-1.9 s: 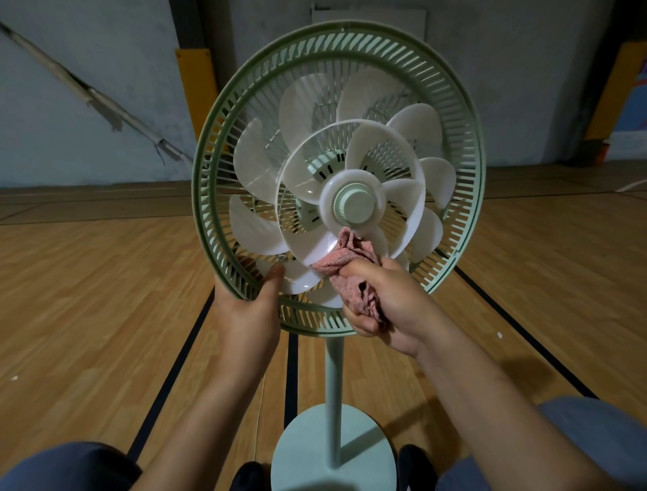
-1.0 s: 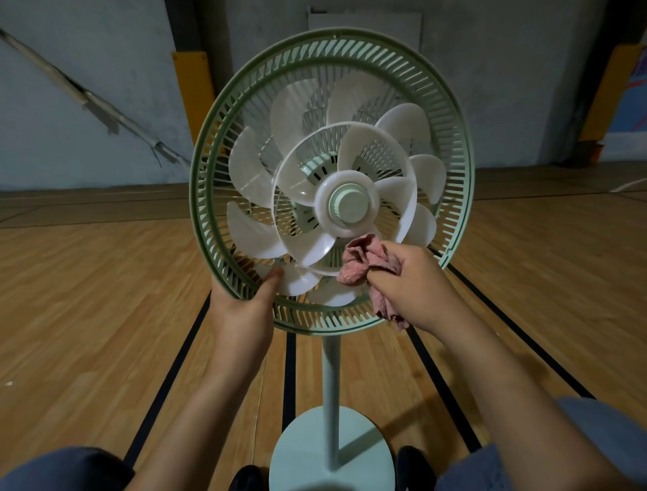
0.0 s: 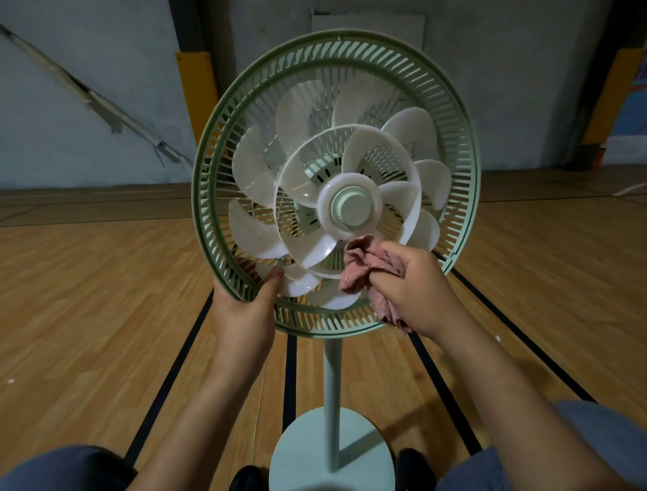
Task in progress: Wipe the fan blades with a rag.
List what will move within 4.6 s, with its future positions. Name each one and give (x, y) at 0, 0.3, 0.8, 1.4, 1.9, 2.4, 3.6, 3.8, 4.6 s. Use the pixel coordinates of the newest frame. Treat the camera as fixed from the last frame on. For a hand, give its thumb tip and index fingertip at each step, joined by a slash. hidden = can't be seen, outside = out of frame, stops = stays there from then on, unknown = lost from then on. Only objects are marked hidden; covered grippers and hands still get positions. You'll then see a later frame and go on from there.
pink rag: (371, 271) (383, 263) (375, 262) (357, 271) (356, 275) (375, 268) (358, 271) (367, 272) (392, 297)
left hand: (276, 270)/(258, 258) (277, 269)/(258, 255) (278, 268)/(258, 254) (276, 272)/(259, 259) (275, 270)/(257, 256) (278, 271)/(258, 256) (276, 273)/(258, 258) (279, 274)/(261, 258) (338, 341)/(335, 348)
right hand: (371, 271)/(361, 274) (381, 271)/(367, 237) (373, 271)/(364, 238) (350, 272)/(356, 283) (355, 281)/(367, 295) (370, 268)/(373, 283) (357, 277)/(364, 291) (368, 277)/(379, 290) (393, 309)/(382, 267)

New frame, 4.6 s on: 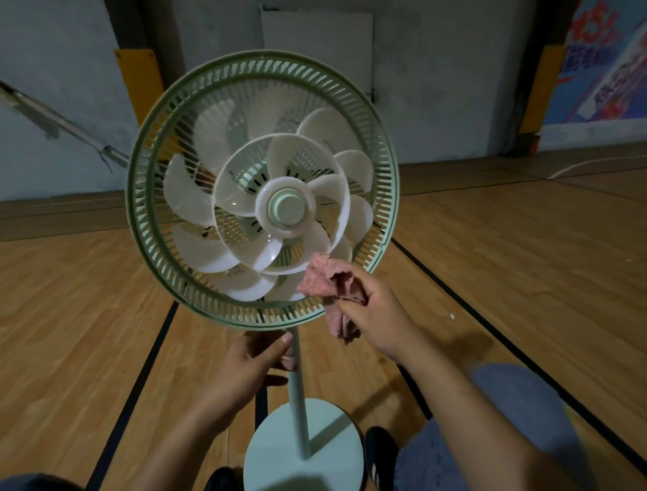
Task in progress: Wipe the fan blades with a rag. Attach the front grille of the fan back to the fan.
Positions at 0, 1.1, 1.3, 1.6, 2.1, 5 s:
pink rag: (333, 289) (502, 368) (548, 397) (586, 434) outside outside
left hand: (287, 334)/(287, 341) (496, 334)/(512, 335) (593, 351)/(565, 366) (609, 405)/(583, 407) (598, 487)/(576, 489) outside
right hand: (334, 299)/(322, 262) (556, 378)/(546, 346) (588, 399)/(576, 390) outside outside outside

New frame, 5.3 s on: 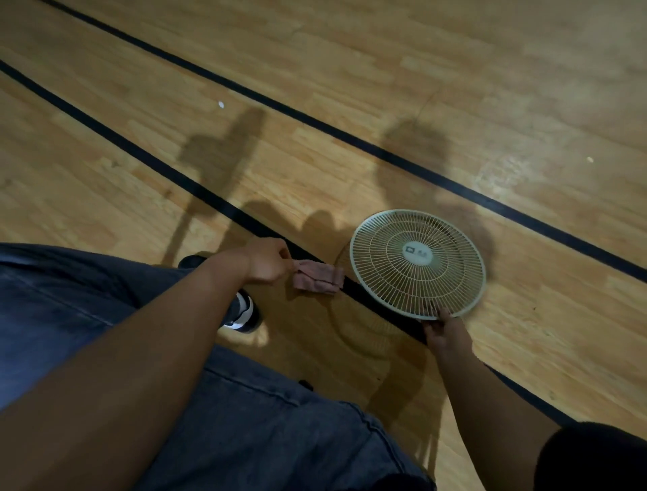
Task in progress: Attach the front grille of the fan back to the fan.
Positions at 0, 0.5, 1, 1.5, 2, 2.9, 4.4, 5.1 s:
round front fan grille: (418, 261) (347, 149) outside hidden hidden hidden hidden hidden
left hand: (299, 259)/(289, 264) (235, 175)/(221, 178) outside unknown
right hand: (435, 311)/(436, 308) (389, 218)/(386, 223) (265, 95)/(253, 66) outside outside outside outside outside

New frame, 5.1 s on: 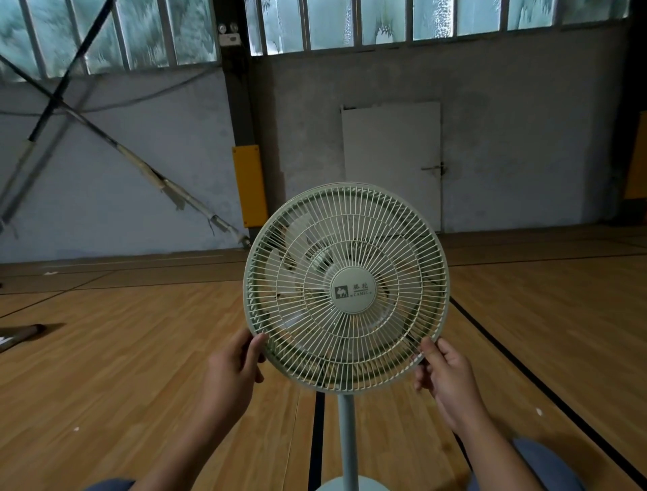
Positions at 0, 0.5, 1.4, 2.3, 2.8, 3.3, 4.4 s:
left hand: (259, 339)/(270, 336) (263, 335)/(273, 331) (270, 292)/(278, 295) (269, 303)/(272, 303) (318, 347)/(290, 332) (279, 326)/(282, 325) (310, 185)/(293, 216)
right hand: (421, 342)/(413, 347) (424, 337)/(417, 348) (416, 331)/(409, 347) (394, 341)/(404, 337) (376, 361)/(389, 344) (408, 325)/(397, 322) (361, 180)/(381, 211)

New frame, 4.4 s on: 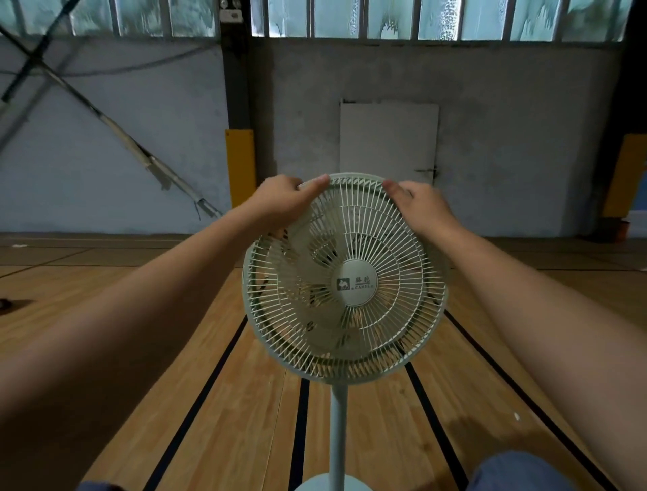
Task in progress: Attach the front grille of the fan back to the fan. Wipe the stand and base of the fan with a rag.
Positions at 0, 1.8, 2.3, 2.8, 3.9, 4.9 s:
round front fan grille: (351, 280) (361, 261) (366, 258) (398, 254) (438, 240) hidden
mint green pedestal fan: (342, 309) hidden (345, 315) (335, 307) (328, 303) (325, 301)

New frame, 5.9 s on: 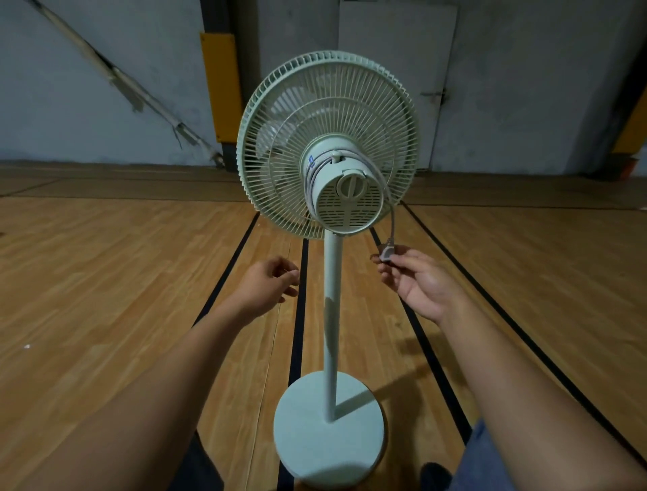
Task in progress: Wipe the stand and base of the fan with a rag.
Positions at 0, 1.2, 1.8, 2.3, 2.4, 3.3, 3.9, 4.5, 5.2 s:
grey power cord with plug: (390, 211) (356, 277) (375, 236) (344, 322) (340, 326) (368, 280) (338, 335) (313, 340) (344, 398)
left hand: (294, 270)/(298, 271) (332, 304)/(342, 316) (267, 245)/(320, 269) (309, 286)/(307, 325) (314, 307)/(309, 329) (343, 324)/(354, 338) (299, 282)/(324, 316) (317, 336)/(310, 345) (434, 326)/(431, 333)
right hand: (389, 258)/(380, 250) (363, 267)/(356, 263) (374, 242)/(366, 231) (365, 326)/(359, 327) (362, 333)/(357, 333) (378, 235)/(365, 246) (359, 378)/(352, 384) (366, 383)/(357, 371) (493, 317)/(478, 311)

